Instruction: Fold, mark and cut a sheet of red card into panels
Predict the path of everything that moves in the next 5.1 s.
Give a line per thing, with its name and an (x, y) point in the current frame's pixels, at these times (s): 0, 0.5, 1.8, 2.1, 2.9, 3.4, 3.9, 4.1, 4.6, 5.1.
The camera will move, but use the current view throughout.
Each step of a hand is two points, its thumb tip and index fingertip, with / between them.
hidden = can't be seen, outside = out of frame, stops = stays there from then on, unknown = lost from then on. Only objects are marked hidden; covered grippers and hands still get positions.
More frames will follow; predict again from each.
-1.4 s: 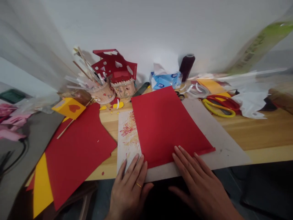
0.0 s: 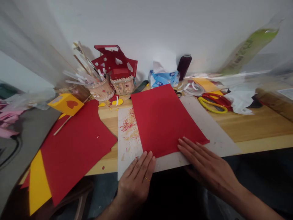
left hand: (146, 174)/(154, 158) (145, 173)/(155, 159) (179, 148)/(189, 147) (178, 148)/(189, 147) (179, 148)/(191, 148) (176, 146)/(193, 147) (177, 146)/(191, 147) (177, 146)/(192, 147) (181, 148)/(192, 148) (181, 148)/(194, 147)
right hand: (187, 161)/(176, 146) (210, 156)/(205, 140) (194, 143)/(197, 145) (194, 143)/(198, 146) (200, 144)/(204, 146) (199, 143)/(202, 146) (198, 144)/(202, 143) (205, 141)/(211, 141) (243, 105)/(237, 110) (210, 94)/(209, 87)

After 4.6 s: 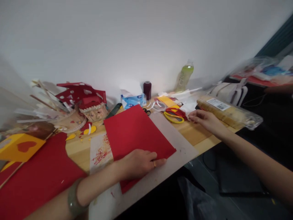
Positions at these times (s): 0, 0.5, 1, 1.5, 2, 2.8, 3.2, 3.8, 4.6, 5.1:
metal ruler: hidden hidden hidden (178, 119) (183, 125) (188, 142) (172, 155) (173, 152) (190, 140) (185, 148)
left hand: (155, 164)/(164, 161) (155, 164)/(165, 159) (156, 164)/(164, 159) (156, 164)/(164, 159) (155, 164)/(164, 159) (155, 163)/(161, 161) (154, 165)/(159, 162) (152, 165)/(160, 162) (150, 165)/(159, 162) (152, 161)/(157, 145)
right hand: (187, 116)/(188, 120) (169, 109)/(167, 104) (175, 111)/(175, 107) (173, 113)/(174, 108) (176, 125)/(177, 119) (188, 142)/(191, 149) (170, 153)/(174, 158) (169, 152)/(171, 155) (185, 143)/(186, 145) (181, 147)/(183, 150)

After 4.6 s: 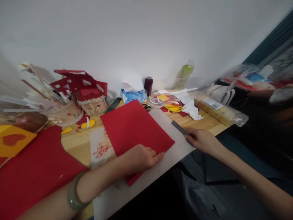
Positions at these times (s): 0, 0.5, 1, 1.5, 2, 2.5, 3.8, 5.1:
red card sheet with folded edge: (134, 133) (133, 133) (132, 129) stops
metal ruler: (189, 135) (186, 142) (179, 147) (172, 148) (165, 165) (171, 153) (166, 158) (157, 186)
left hand: (152, 158)/(161, 155) (154, 154)/(158, 140) (151, 151)/(153, 134) (147, 170)/(157, 137) (145, 170)/(154, 134) (145, 171)/(154, 136) (141, 174)/(154, 137) (141, 163)/(153, 137)
right hand: (184, 137)/(185, 139) (183, 140)/(184, 144) (170, 145)/(176, 149) (162, 147)/(159, 144) (152, 162)/(158, 164) (158, 150)/(164, 153) (152, 157)/(157, 159) (155, 184)/(149, 188)

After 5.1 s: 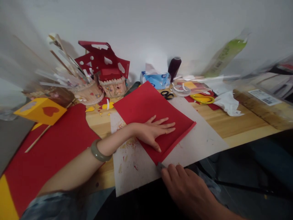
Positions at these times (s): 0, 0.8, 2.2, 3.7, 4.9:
red card sheet with folded edge: (153, 115) (152, 118) (148, 119) (153, 121) (151, 121)
metal ruler: (179, 180) (204, 160) (199, 130) (199, 107) (199, 107)
left hand: (160, 152)/(176, 129) (171, 183)/(170, 166) (179, 182)/(180, 166) (178, 139)/(179, 136) (157, 175)/(167, 163)
right hand: (175, 177)/(168, 179) (190, 151)/(193, 156) (184, 125)/(188, 127) (199, 117)/(190, 115) (192, 137)/(182, 126)

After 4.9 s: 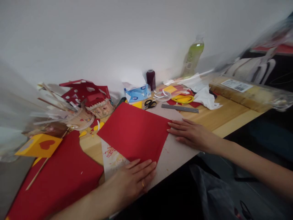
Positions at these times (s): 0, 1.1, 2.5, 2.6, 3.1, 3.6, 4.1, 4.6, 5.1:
left hand: (148, 185)/(157, 171) (145, 194)/(154, 181) (151, 148)/(156, 138) (151, 148)/(156, 139) (151, 148)/(156, 139) (151, 148)/(156, 138) (151, 148)/(156, 138) (151, 148)/(156, 139) (146, 148)/(160, 143)
right hand: (176, 140)/(166, 131) (176, 135)/(166, 124) (166, 161)/(155, 150) (166, 161)/(155, 149) (166, 161)/(155, 150) (166, 162)/(156, 151) (167, 161)/(157, 151) stops

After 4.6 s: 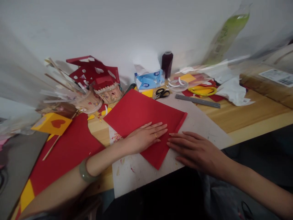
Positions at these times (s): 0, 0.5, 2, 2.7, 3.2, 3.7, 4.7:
metal ruler: (197, 101) (197, 101) (197, 101) (196, 100) (209, 93) (200, 136) (197, 107)
left hand: (160, 140)/(166, 131) (154, 139)/(170, 136) (155, 144)/(172, 142) (160, 159)/(171, 152) (165, 158)/(174, 151) stops
right hand: (178, 155)/(167, 145) (178, 155)/(169, 146) (186, 147)/(173, 136) (188, 101)/(187, 96) (198, 95)/(196, 94) (178, 134)/(184, 134) (183, 108)/(187, 108)

